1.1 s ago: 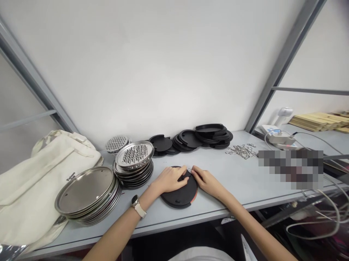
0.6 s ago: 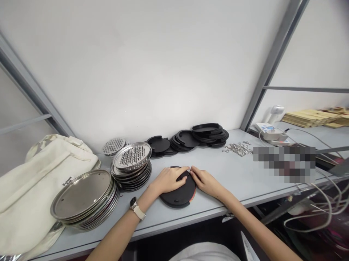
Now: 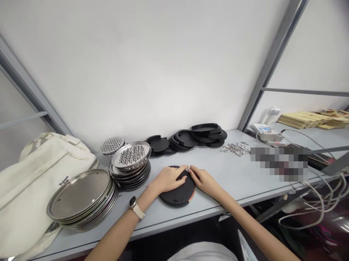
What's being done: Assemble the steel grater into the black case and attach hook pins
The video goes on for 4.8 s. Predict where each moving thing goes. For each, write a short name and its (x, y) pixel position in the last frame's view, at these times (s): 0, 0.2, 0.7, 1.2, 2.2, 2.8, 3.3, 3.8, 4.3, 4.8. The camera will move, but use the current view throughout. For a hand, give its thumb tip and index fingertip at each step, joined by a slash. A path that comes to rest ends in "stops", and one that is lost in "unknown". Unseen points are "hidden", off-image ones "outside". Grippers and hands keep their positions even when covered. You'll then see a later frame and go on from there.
left hand: (185, 178)/(188, 168) (186, 177)/(188, 167) (186, 178)/(189, 169) (186, 178)/(188, 169) (186, 177)/(187, 170) (186, 177)/(186, 172) (186, 177)/(188, 171) (187, 177)/(186, 169) (187, 177)/(186, 174) (187, 177)/(185, 175)

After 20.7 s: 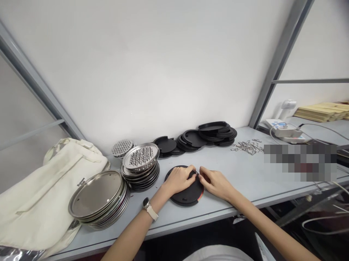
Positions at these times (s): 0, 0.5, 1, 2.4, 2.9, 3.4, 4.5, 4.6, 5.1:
right hand: (200, 176)/(203, 180) (199, 175)/(198, 173) (199, 175)/(199, 175) (200, 173)/(200, 176) stops

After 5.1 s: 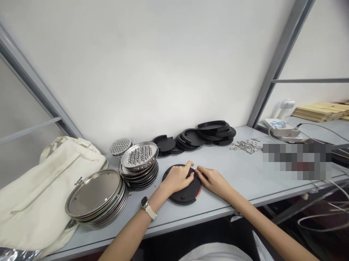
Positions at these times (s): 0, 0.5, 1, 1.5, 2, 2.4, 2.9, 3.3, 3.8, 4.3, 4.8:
left hand: (193, 173)/(192, 165) (193, 173)/(192, 167) (193, 174)/(191, 169) (194, 176)/(192, 172) stops

